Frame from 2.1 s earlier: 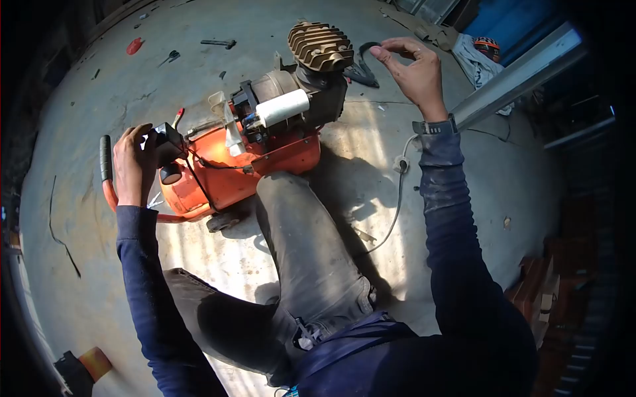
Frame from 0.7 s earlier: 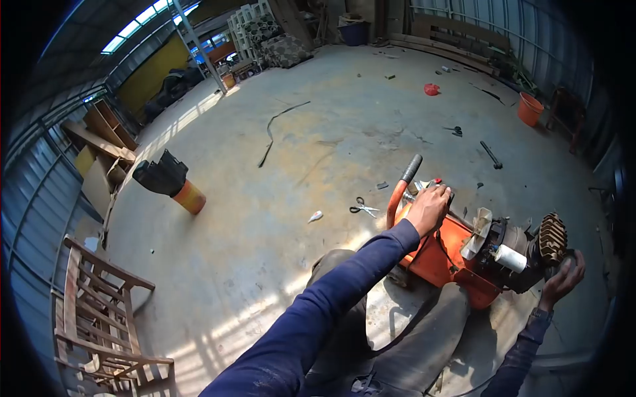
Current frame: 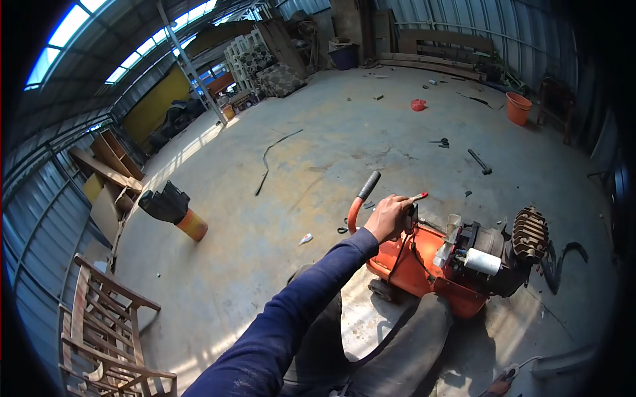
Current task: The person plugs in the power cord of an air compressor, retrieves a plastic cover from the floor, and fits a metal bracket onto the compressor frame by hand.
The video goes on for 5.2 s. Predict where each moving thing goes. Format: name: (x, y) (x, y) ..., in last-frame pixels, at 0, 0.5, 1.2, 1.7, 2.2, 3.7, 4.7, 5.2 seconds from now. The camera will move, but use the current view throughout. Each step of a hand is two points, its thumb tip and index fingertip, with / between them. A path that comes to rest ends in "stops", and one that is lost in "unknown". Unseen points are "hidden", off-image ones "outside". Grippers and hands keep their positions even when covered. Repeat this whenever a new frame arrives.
black power plug with cord: (510, 374) (526, 374) (529, 376) (525, 375) (520, 372) (493, 392) stops
left hand: (408, 215)/(412, 202) (411, 213)/(416, 205) (428, 218)/(423, 214) (425, 219)/(422, 206) (491, 384)/(508, 375) (501, 374)/(503, 371) (369, 284)/(375, 259) (319, 283)/(297, 263)
right hand: (517, 360)/(521, 360) (504, 369)/(510, 369) (509, 369)/(510, 371) (507, 368)/(508, 370) (502, 368)/(503, 370) (474, 396)/(485, 396) (460, 388)/(467, 386) (408, 333)/(446, 321)

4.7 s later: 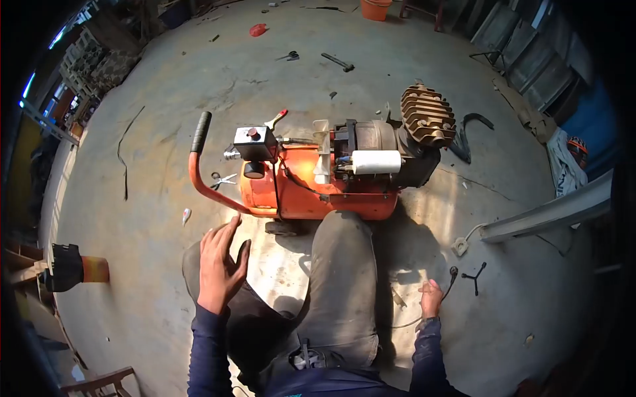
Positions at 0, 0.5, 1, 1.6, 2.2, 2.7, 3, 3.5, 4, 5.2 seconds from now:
left hand: (251, 248)/(240, 217) (209, 267)/(179, 257) (202, 267)/(179, 252) (164, 198)/(156, 183) (179, 180)/(190, 167) (199, 187)/(215, 183) (190, 188)/(201, 178) (204, 257)/(190, 240) (218, 278)/(196, 253) (262, 385)/(240, 350)
right hand: (421, 286)/(427, 280) (330, 270)/(365, 237) (338, 269)/(365, 240) (339, 270)/(365, 238) (338, 269)/(368, 238) (341, 267)/(369, 237) (343, 268)/(372, 238) (378, 269)/(374, 264) (340, 277)/(367, 246) (351, 392)/(375, 387)

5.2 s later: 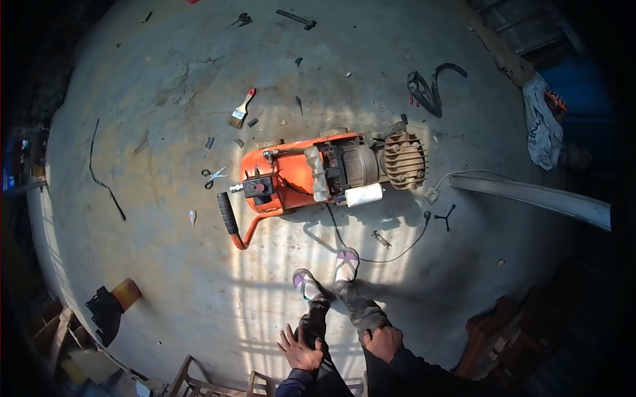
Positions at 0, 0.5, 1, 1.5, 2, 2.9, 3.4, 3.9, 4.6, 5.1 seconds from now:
black plastic compressor cover: (104, 315) (104, 315) (104, 315) (104, 315) (104, 315) (101, 320) (120, 355) outside outside (528, 279)
left hand: (320, 341)/(299, 325) (320, 348)/(296, 334) outside/(213, 389) (171, 391)/(175, 387) (112, 375)/(111, 372) (102, 340)/(96, 334) (116, 388)/(107, 377) unknown
right hand: (367, 333)/(378, 327) (377, 339)/(384, 333) (417, 309)/(417, 311) (149, 298)/(159, 296) (106, 294)/(112, 293) outside outside unknown

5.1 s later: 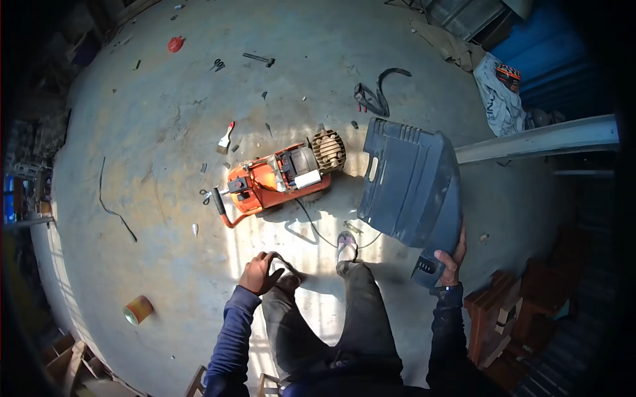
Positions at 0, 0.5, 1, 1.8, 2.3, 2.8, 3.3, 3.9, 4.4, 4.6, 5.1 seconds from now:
black plastic compressor cover: (411, 194) (362, 134) (375, 164) (379, 171) stops
flat metal wrench-like bracket: (353, 227) (353, 227) (353, 227) (351, 228) (339, 211) (322, 184) (325, 179) stops
left hand: (281, 268)/(274, 255) (259, 186)/(248, 178) (299, 193)/(299, 195) (298, 191)/(300, 193) (305, 201)/(304, 201) (312, 197)/(310, 189) (319, 198)/(316, 189) (323, 202)/(318, 188) stops
right hand: (442, 253)/(464, 214) (385, 189)/(403, 160) (375, 193)/(394, 185) (352, 228)/(356, 222) (334, 211)/(335, 211) (320, 189)/(320, 188) (323, 184)/(322, 183) (324, 185)/(325, 183) stops

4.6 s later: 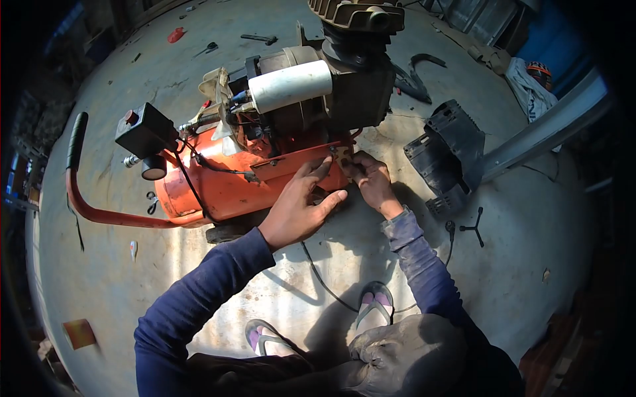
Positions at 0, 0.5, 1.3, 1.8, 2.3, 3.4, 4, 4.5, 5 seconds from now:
flat metal wrench-like bracket: (348, 164) (351, 157) (270, 199) (285, 176) (262, 169) hidden (280, 182) (289, 186) (284, 189)
left hand: (346, 196)/(329, 158) (348, 197)/(328, 158) (276, 214)/(272, 204) (269, 191)/(265, 171) (258, 184)/(252, 168) (204, 178)/(207, 173) (247, 176)/(247, 162) (269, 168)/(262, 162) (266, 178)/(261, 162)
right hand: (347, 166)/(345, 164) (351, 161)/(352, 155) (316, 191)/(323, 187) (307, 174)/(316, 172) (315, 161)/(321, 155) (220, 179)/(198, 153) (288, 221)/(285, 211) (308, 167)/(298, 167) (309, 173)/(303, 171)

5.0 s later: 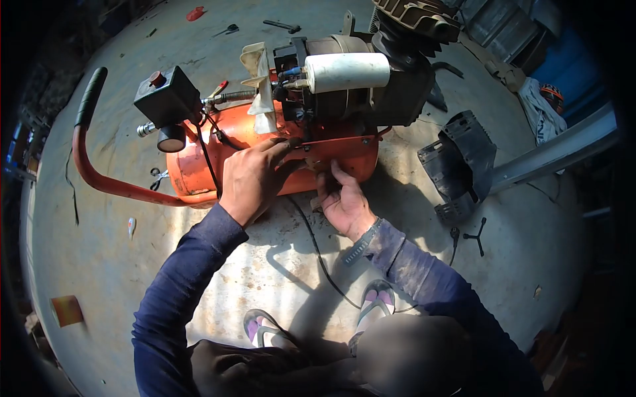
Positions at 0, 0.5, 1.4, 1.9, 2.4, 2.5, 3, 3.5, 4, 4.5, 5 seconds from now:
flat metal wrench-like bracket: (320, 175) (321, 170) (326, 168) (324, 165) (326, 162) (329, 154) (293, 128) (290, 161) (303, 158) (323, 155) (345, 152)
left hand: (299, 162)/(296, 145) (298, 160)/(294, 145) (299, 155)/(294, 146) (301, 156)/(293, 148) (299, 158)/(291, 145) (301, 157)/(292, 145) (264, 160)/(260, 138) (255, 177)/(254, 163) (307, 157)/(287, 159) stops
right hand: (336, 163)/(330, 161) (336, 166)/(333, 159) (335, 161)/(328, 156) (331, 163)/(325, 154) (336, 155)/(330, 153) (350, 149)/(345, 146) (278, 159)/(289, 124) (274, 202)/(268, 182) (269, 213)/(267, 198) (296, 164)/(283, 162) (368, 151)/(366, 144)

